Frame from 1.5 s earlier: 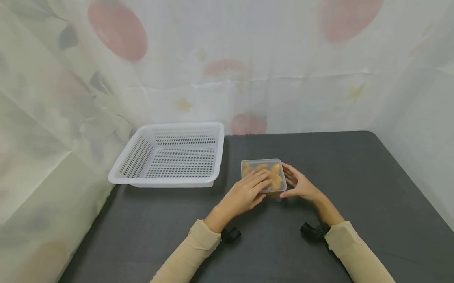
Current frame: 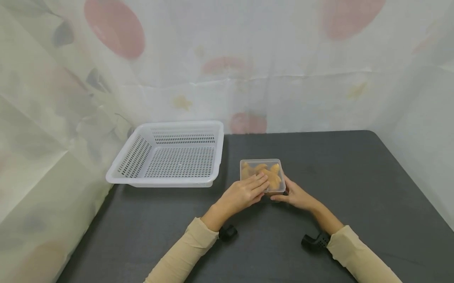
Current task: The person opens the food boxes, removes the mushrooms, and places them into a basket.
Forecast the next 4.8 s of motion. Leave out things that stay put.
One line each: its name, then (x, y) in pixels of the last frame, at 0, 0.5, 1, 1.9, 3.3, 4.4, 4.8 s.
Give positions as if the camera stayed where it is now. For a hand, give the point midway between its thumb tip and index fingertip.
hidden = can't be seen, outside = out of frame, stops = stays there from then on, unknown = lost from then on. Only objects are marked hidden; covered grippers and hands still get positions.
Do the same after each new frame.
clear hinged food box lid: (262, 175) (262, 175) (262, 175) (261, 176) (260, 170) (260, 167) (261, 163)
left hand: (261, 189) (261, 189) (261, 190) (262, 191) (243, 184) (236, 189) (237, 181)
right hand: (266, 184) (268, 181) (267, 181) (265, 182) (274, 176) stops

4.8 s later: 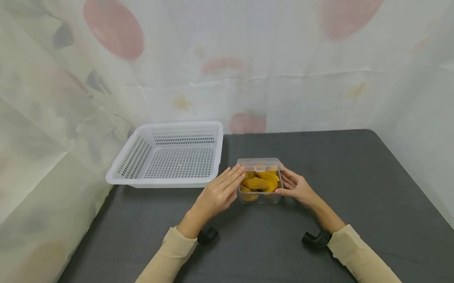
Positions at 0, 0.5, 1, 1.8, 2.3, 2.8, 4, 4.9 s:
clear hinged food box lid: (260, 163) (261, 160) (260, 155) (259, 149) (258, 145) stops
left hand: (236, 181) (237, 171) (238, 164) (239, 148) (241, 141) (241, 138) (243, 162) (253, 183)

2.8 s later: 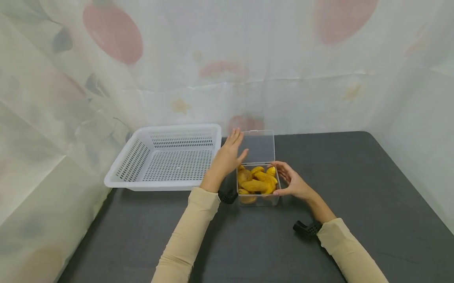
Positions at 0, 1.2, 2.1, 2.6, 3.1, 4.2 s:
yellow mushroom: (259, 186) (259, 186) (260, 185) (260, 186) (262, 182) (239, 163)
left hand: (241, 141) (243, 164) (253, 185) (254, 186) (254, 182) (229, 165)

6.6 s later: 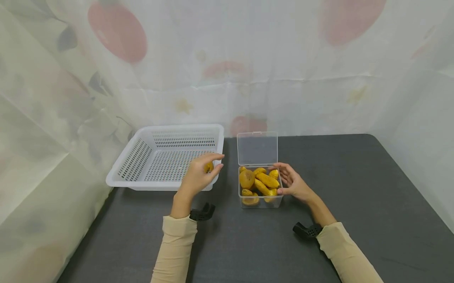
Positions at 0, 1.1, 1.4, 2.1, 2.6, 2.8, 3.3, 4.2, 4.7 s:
yellow mushroom: (247, 179) (247, 179) (248, 179) (248, 179) (247, 178) (247, 179) (247, 177) (237, 166) (224, 161)
left hand: (218, 163) (244, 176) (247, 179) (247, 180) (247, 180) (247, 180) (246, 177) (230, 165) (217, 160)

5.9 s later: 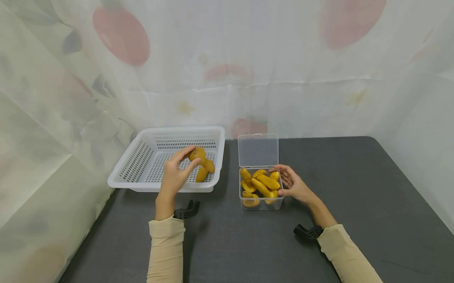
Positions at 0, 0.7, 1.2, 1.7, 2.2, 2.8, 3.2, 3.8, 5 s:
yellow mushroom: (200, 158) hidden hidden (181, 180) stops
left hand: (192, 155) (192, 156) (203, 160) (217, 164) (226, 171) (239, 185) (245, 192) (244, 196) (243, 186)

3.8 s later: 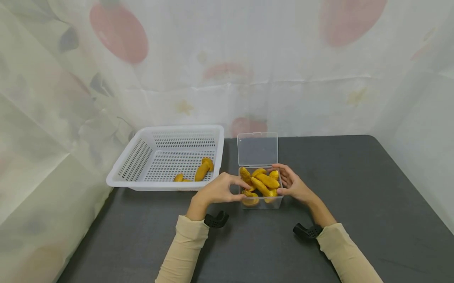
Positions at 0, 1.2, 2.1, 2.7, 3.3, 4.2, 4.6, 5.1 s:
yellow mushroom: (249, 197) (250, 190) (245, 177) (229, 164) (205, 158) (203, 179) stops
left hand: (243, 195) (243, 184) (232, 171) (214, 159) (187, 153) (187, 161) (202, 166) (217, 169)

